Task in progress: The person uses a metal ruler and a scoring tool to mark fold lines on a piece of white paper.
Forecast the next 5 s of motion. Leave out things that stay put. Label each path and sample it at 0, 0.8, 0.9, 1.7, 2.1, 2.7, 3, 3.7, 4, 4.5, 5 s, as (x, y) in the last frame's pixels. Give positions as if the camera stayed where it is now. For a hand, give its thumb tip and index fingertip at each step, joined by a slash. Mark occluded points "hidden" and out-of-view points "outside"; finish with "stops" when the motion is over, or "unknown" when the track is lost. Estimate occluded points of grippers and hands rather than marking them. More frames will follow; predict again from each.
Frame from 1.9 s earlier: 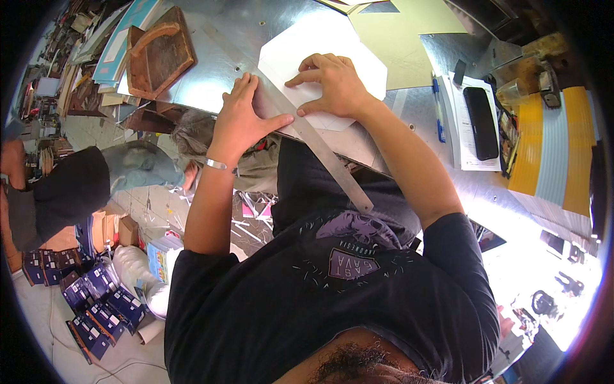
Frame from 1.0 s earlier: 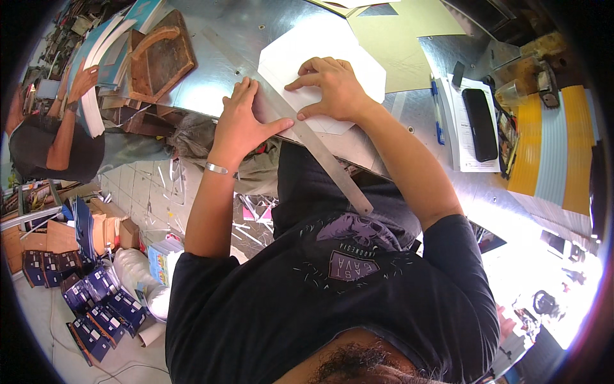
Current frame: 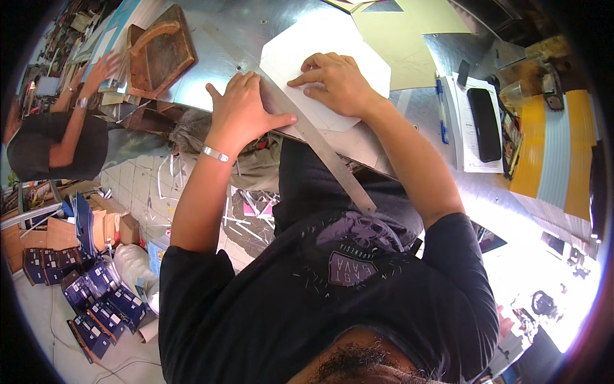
yellow utility knife: hidden hidden hidden hidden (544, 144) (293, 73) (286, 75) (281, 80) (281, 80) (298, 98) (338, 145)
right hand: (311, 92)/(295, 83) (445, 116)/(458, 100) (453, 104)/(466, 91) (514, 160)/(520, 154) (534, 146)/(542, 143) (307, 93)/(307, 75) (298, 95)/(294, 74) (299, 104)/(293, 79) (295, 107)/(299, 91) (317, 124)/(315, 104) (355, 170)/(348, 139)

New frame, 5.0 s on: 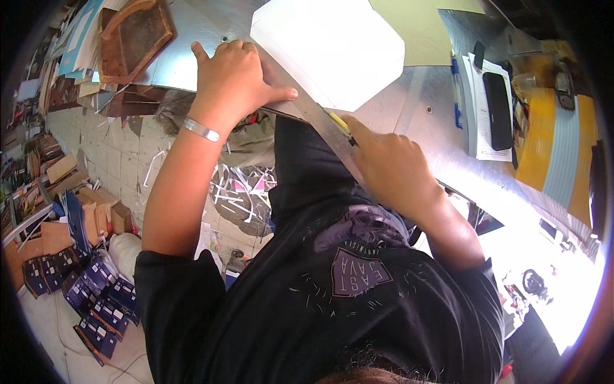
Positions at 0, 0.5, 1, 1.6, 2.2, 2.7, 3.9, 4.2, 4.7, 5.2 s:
long metal ruler: (286, 84) (289, 84) (284, 83) (287, 86) (283, 84) (275, 80) (494, 93) (493, 76) stops
yellow utility knife: (342, 125) (286, 48) (270, 46) (296, 72) (351, 134) (339, 166) (500, 152) (520, 148) (438, 28) (447, 42)
left hand: (288, 98)/(248, 60) (289, 96)/(248, 54) (288, 95)/(250, 55) (288, 92)/(246, 55) (286, 97)/(242, 50) (278, 78)/(232, 40) (288, 96)/(270, 67) (305, 104)/(286, 66) (315, 105)/(294, 61) (299, 107)/(267, 69)
right hand: (361, 153)/(352, 118) (311, 77)/(309, 53) (291, 78)/(291, 56) (321, 103)/(322, 85) (368, 160)/(367, 132) (353, 193)/(364, 172) (471, 162)/(487, 165) (504, 153)/(507, 160) (432, 33)/(439, 14) (321, 64)/(309, 58)

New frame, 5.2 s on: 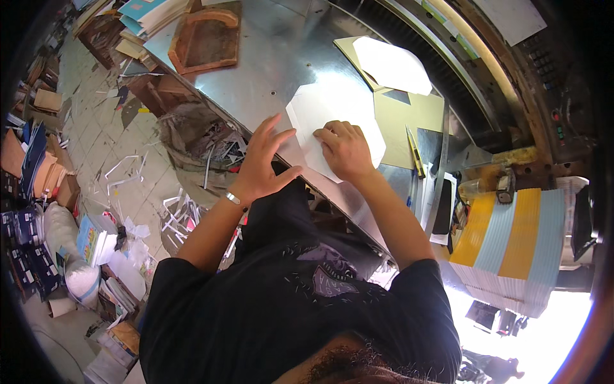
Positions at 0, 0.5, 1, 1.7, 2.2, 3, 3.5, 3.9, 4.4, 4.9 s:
white paper sheet with cut corners: (336, 130) (328, 145) (327, 145) (325, 151) (326, 156) (330, 161) (335, 180) (363, 127) (353, 134) (353, 136)
narrow white paper strip: (296, 135) (283, 152) (258, 164) hidden hidden hidden hidden hidden hidden hidden
left hand: (300, 168)/(291, 130) (287, 175)/(286, 185) (263, 166)/(267, 178) (298, 176)/(299, 193) (316, 193)/(311, 205) (324, 196)/(324, 206) (278, 164)/(277, 166) (293, 147)/(284, 145) stops
right hand: (324, 144)/(318, 136) (317, 167)/(310, 158) (315, 172)/(308, 163) (314, 177)/(307, 169) (318, 181)/(308, 172) (356, 200)/(362, 187) (371, 212)/(377, 190) (381, 183)/(393, 190) (374, 183)/(385, 192) (379, 182)/(389, 189)

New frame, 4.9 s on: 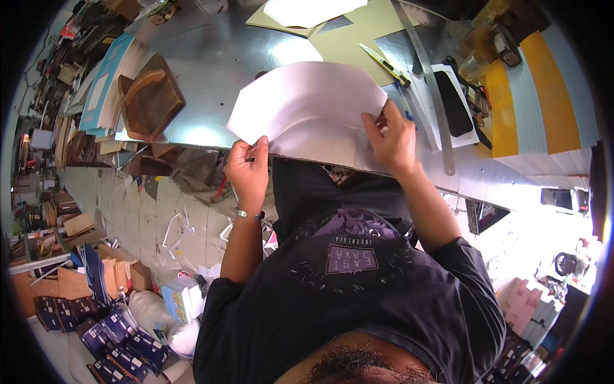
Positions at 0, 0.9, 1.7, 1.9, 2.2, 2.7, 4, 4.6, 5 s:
white paper sheet with cut corners: (307, 92) (312, 106) (313, 118) (313, 119) (314, 119) (313, 119) (305, 93) (304, 100) (297, 96)
left hand: (262, 140)/(257, 141) (266, 144)/(257, 140) (269, 148)/(253, 141) (271, 147)/(256, 141) (271, 148)/(257, 142) (272, 147)/(259, 141) (255, 141)/(250, 142) (254, 144)/(249, 147) (246, 143)/(242, 145)
right hand: (362, 117)/(377, 117) (370, 116)/(376, 107) (368, 118)/(378, 102) (369, 118)/(376, 104) (368, 118)/(376, 104) (368, 119)/(377, 104) (368, 110)/(377, 102) (363, 120)/(374, 117) (362, 112)/(373, 107)

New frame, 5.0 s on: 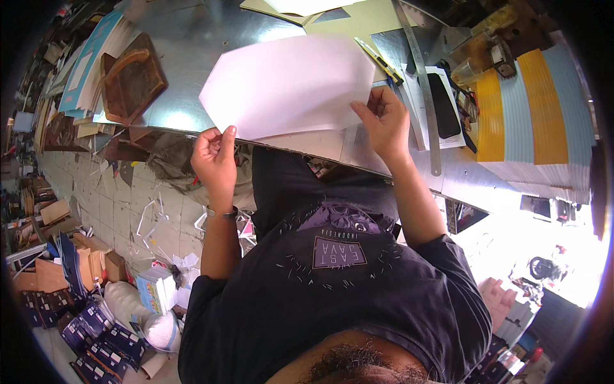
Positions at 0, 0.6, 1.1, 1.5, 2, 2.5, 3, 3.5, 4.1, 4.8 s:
long metal ruler: (425, 79) (425, 79) (425, 79) (425, 79) (425, 79) (425, 79) (425, 79) (425, 79) (440, 58) (274, 80)
white paper sheet with cut corners: (288, 84) (298, 89) (318, 77) (316, 77) (312, 83) (308, 85) (311, 82) stops
left hand: (230, 129)/(225, 131) (254, 121)/(240, 107) (281, 108)/(282, 95) (288, 115)/(286, 103) (290, 119)/(286, 106) (284, 112)/(280, 105) (281, 114)/(288, 100) (276, 116)/(287, 98) (284, 114)/(287, 98) (297, 120)/(289, 97)
right hand: (354, 106)/(365, 102) (355, 89)/(357, 74) (373, 68)/(357, 57) (368, 61)/(352, 56) (363, 59)/(349, 58) (362, 60)/(348, 58) (358, 57)/(346, 55) (387, 67)/(383, 45) (434, 130)/(444, 98) (323, 173)/(318, 125)

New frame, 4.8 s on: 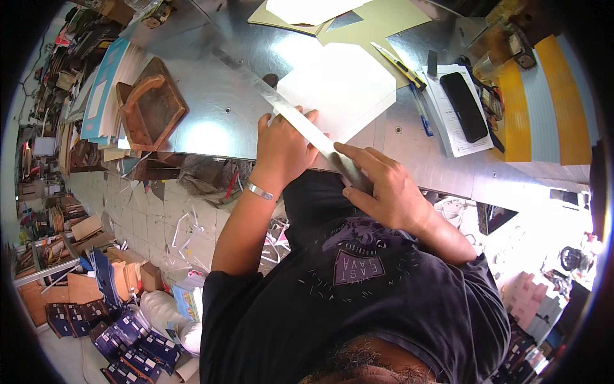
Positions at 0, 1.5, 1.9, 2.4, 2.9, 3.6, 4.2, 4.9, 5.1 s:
long metal ruler: (293, 115) (272, 119) (237, 114) (271, 142) (285, 119) (254, 111) (255, 97) (277, 113) (282, 116)
white paper sheet with cut corners: (335, 92) (311, 92) (320, 91) (324, 95) (337, 92) (308, 92) (318, 88) (331, 92) (334, 95)
left hand: (323, 135)/(312, 113) (294, 142)/(292, 112) (243, 131)/(248, 114) (272, 158)/(273, 140) (304, 145)/(291, 122) (273, 147)/(253, 124) (271, 132)/(254, 107) (296, 141)/(261, 103) (308, 149)/(274, 106)
right hand: (353, 191)/(344, 144) (300, 101)/(296, 98) (310, 103)/(306, 98) (325, 107)/(316, 101) (351, 108)/(333, 96) (294, 105)/(290, 101) (305, 102)/(301, 97) (324, 101)/(317, 97) (340, 103)/(321, 100)

